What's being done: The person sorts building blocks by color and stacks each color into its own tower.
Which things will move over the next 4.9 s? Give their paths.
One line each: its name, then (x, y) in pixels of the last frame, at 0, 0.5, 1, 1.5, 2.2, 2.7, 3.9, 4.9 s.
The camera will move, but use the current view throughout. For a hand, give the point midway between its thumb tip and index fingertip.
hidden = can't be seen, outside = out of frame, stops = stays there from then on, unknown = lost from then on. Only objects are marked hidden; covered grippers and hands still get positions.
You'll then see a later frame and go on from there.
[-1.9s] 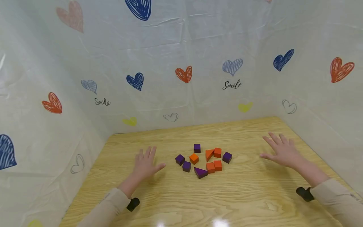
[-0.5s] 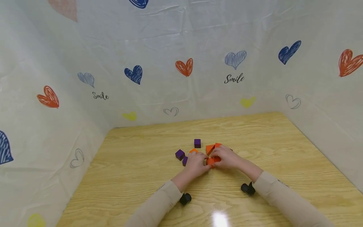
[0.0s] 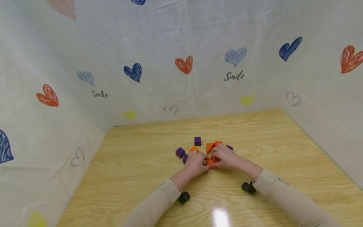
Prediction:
right hand: (211, 165) (208, 168) (209, 169) (209, 168) (212, 161) (219, 159) (217, 166) (217, 166)

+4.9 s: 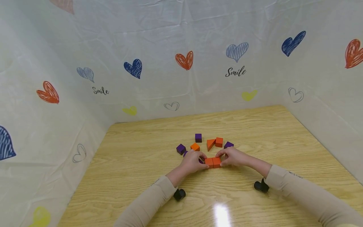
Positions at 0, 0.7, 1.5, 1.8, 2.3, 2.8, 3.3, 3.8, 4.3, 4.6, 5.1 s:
red-orange cube block: (219, 143) (219, 143) (219, 143) (219, 143) (219, 143) (219, 142) (219, 142) (221, 141) (219, 151) (219, 154) (217, 158)
right hand: (217, 163) (217, 163) (217, 161) (220, 145) (221, 140) (220, 141) (220, 142) (221, 142) (220, 151) (220, 155) (219, 158)

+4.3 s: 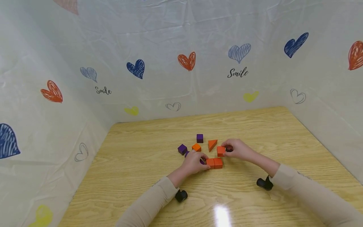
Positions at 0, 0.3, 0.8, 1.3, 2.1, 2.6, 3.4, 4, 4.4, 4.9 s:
red-orange cube block: (221, 151) (220, 155) (219, 158) stops
left hand: (208, 165) (208, 165) (208, 165) (208, 165) (208, 165) (208, 165) (209, 163) (196, 148) stops
right hand: (222, 152) (221, 155) (220, 159) (219, 160) (220, 159) (219, 165) stops

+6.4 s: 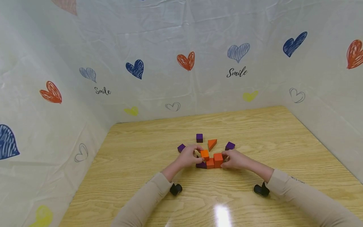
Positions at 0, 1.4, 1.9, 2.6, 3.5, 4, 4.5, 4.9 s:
left hand: (203, 157) (208, 162) (208, 163) (208, 163) (207, 159) stops
right hand: (219, 164) (219, 163) (219, 164) (219, 163) (215, 140) (208, 141) (211, 144) (212, 146)

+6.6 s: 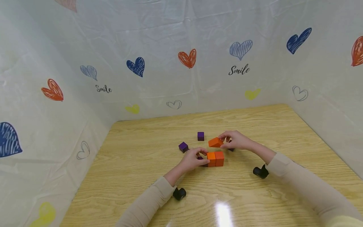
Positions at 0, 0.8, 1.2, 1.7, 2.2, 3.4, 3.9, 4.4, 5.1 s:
orange triangular block: (216, 143) (215, 152) stops
left hand: (209, 159) (209, 159) (209, 159) (208, 159) (208, 159) (189, 141) (191, 133) (196, 133) (198, 135)
right hand: (219, 144) (219, 154) (218, 156) (218, 156) (218, 156) (225, 135) (218, 130) (202, 132) (201, 135)

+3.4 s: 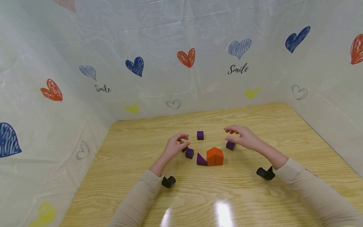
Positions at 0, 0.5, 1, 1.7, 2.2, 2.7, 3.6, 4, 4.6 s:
purple cube block: (200, 135) (200, 135) (200, 135) (200, 134) (202, 130) (189, 151) (182, 167) stops
left hand: (188, 140) (191, 133) (195, 133) (197, 134) (199, 131) (187, 152) (179, 169) stops
right hand: (224, 134) (217, 129) (202, 132) (200, 135) (202, 132) (190, 151) (181, 169) stops

